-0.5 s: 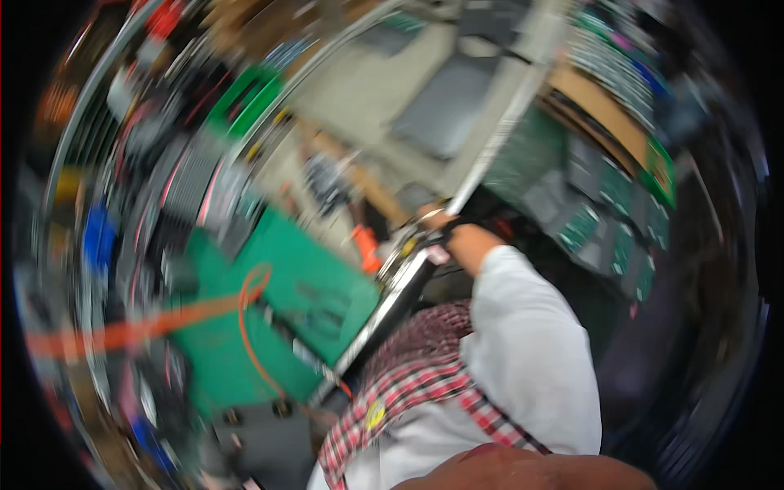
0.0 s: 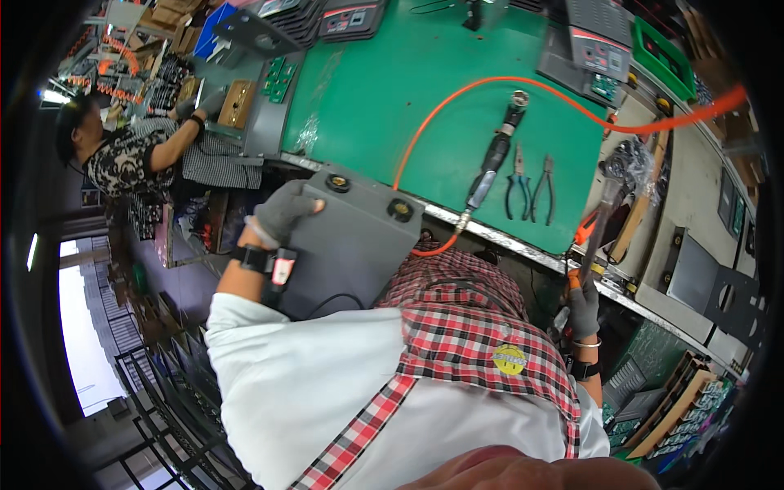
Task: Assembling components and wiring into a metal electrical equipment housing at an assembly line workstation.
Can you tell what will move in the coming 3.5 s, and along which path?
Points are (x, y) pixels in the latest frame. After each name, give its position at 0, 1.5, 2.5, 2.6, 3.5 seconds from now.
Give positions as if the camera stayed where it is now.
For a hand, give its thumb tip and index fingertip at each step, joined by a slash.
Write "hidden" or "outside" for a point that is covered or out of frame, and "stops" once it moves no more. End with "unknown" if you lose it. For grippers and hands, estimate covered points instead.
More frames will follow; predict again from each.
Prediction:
gray metal housing: (349, 239) (376, 200) stops
long ring wrench with orange grip: (595, 239) (411, 164) (408, 144) (424, 122) (420, 151)
left hand: (321, 206)/(338, 194) (356, 168)/(354, 172) (359, 167)/(355, 175) (360, 167)/(355, 175) (358, 165)/(351, 170)
right hand: (573, 282)/(569, 274) (445, 216)/(441, 197) (433, 198)/(433, 184) (436, 186)/(436, 173) (447, 191)/(448, 199)

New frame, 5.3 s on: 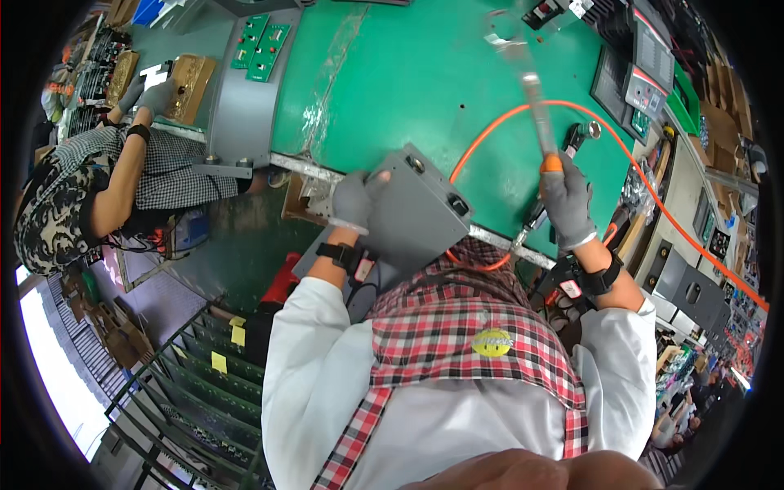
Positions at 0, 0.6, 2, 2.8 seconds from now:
gray metal housing: (413, 214) (413, 213) (410, 213) (393, 217)
long ring wrench with orange grip: (535, 100) (527, 110) (481, 169) (516, 108)
left hand: (388, 175)/(371, 181) (386, 171)/(367, 177) (386, 170)/(368, 176) (364, 197)/(344, 204)
right hand: (523, 184)/(522, 182) (517, 192)/(520, 178) (501, 203)/(502, 191) (536, 165)/(532, 152)

